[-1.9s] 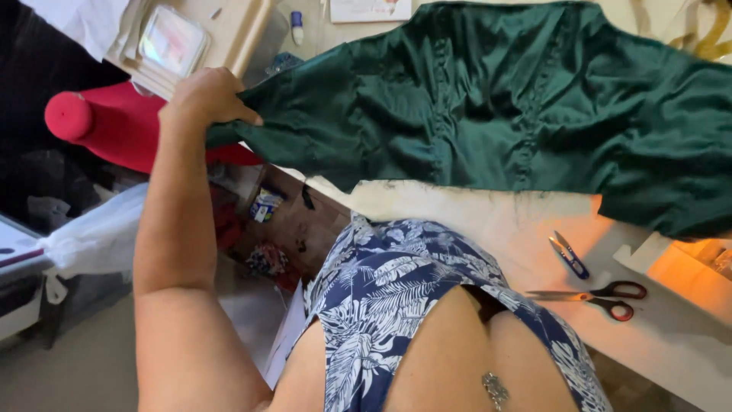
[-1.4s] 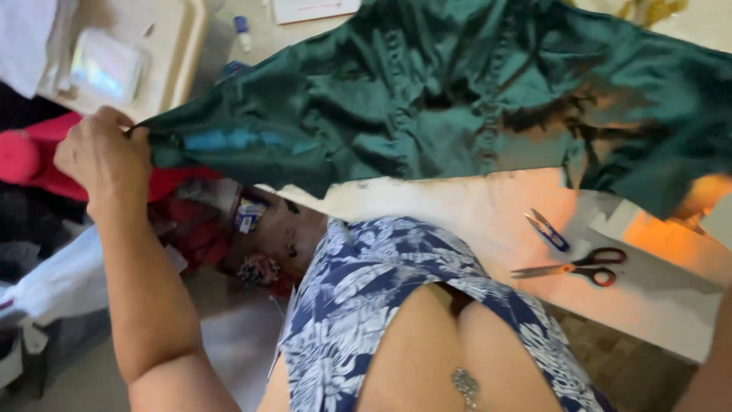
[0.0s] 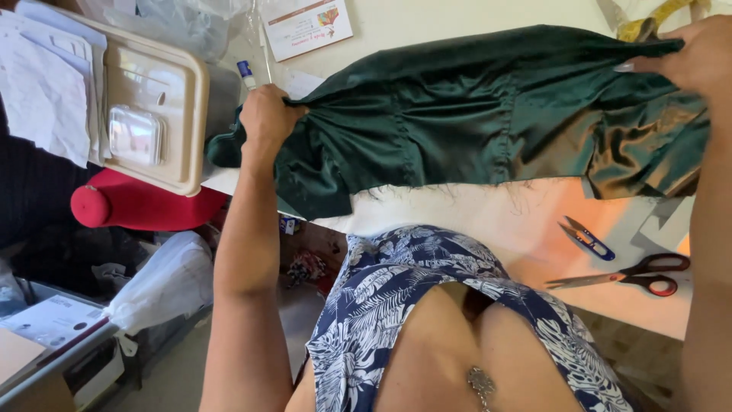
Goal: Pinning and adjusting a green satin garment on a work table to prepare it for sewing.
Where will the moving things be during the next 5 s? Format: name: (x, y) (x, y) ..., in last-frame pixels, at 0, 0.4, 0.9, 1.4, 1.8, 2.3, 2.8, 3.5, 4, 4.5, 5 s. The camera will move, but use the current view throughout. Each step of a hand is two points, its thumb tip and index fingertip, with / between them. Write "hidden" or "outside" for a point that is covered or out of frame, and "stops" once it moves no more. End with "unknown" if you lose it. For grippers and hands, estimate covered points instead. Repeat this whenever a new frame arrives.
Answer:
green satin bodice: (452, 120) (459, 101) (460, 109) (460, 98) (461, 107) (450, 167) (448, 171) (483, 141) (457, 124) (459, 109) (462, 105)
left hand: (308, 110)/(282, 103) (316, 102)/(286, 108) (304, 85)/(279, 90) (309, 58)/(273, 43) (293, 83)/(291, 72) (268, 158)/(286, 135) (278, 173)/(292, 143) (274, 139)/(289, 108) (288, 136)/(293, 106) (337, 71)/(318, 29) (405, 17)/(400, 13)
right hand: (623, 65)/(658, 39) (615, 70)/(666, 24) (660, 59)/(697, 77) (675, 55)/(699, 70) (677, 90)/(710, 103) (628, 214)/(636, 201) (616, 223)/(628, 213) (659, 178)/(669, 169) (663, 129)/(678, 124) (644, 72)/(706, 41) (555, 12)/outside

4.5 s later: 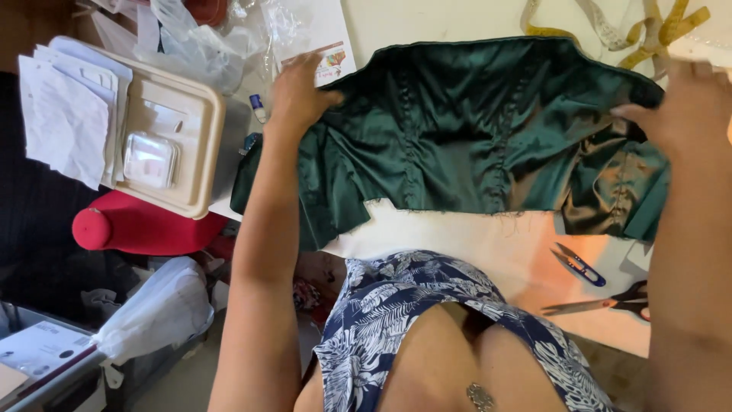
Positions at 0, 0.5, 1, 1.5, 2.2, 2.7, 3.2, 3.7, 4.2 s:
green satin bodice: (455, 132) (458, 128) (461, 127) (453, 129) (443, 132) (439, 129) (437, 120) (436, 109) (431, 121)
left hand: (343, 96)/(328, 59) (406, 51)/(402, 48) (408, 50)/(402, 47) unknown
right hand: (617, 103)/(668, 78) (537, 50)/(544, 31) (539, 48)/(550, 20) unknown

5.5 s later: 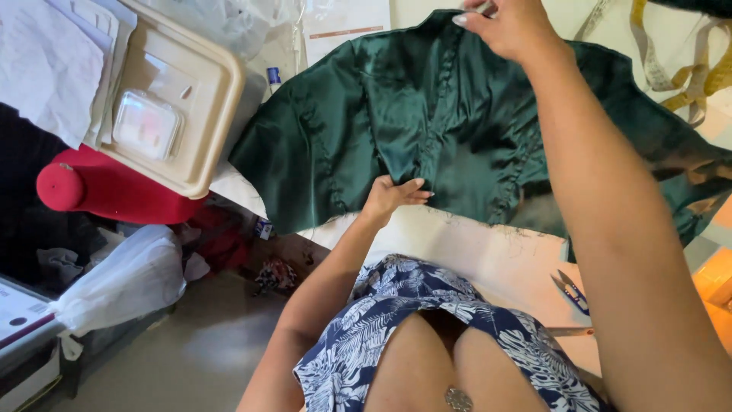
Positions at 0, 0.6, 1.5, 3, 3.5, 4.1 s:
green satin bodice: (475, 126) (471, 129) (472, 123) (495, 130) (494, 125) (507, 127)
left hand: (422, 181)/(420, 185) (422, 174)/(425, 186) (423, 174)/(422, 184) (427, 177)/(419, 183) (416, 174)/(408, 173) (417, 179)/(409, 170)
right hand: (461, 17)/(467, 4) (451, 46)/(465, 46) unknown

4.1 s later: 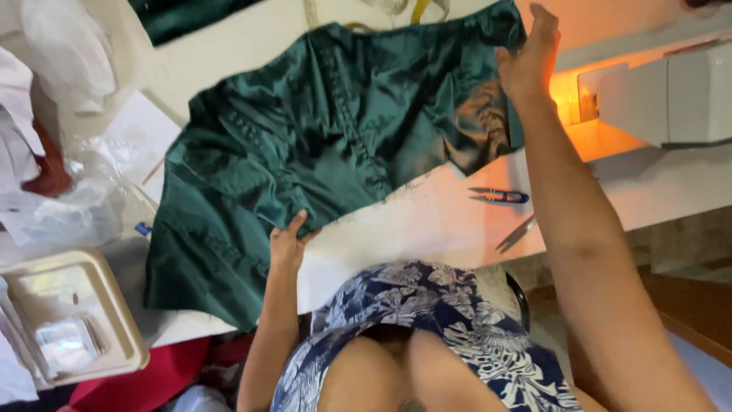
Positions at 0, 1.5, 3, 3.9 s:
green satin bodice: (315, 132) (311, 146) (298, 152) (299, 156)
left hand: (304, 214)/(298, 210) (310, 214)/(305, 214) (308, 215)/(307, 211) (317, 263)/(324, 263)
right hand: (504, 47)/(531, 12) (514, 79)/(514, 70) (527, 93)/(516, 85) (508, 84)/(507, 74)

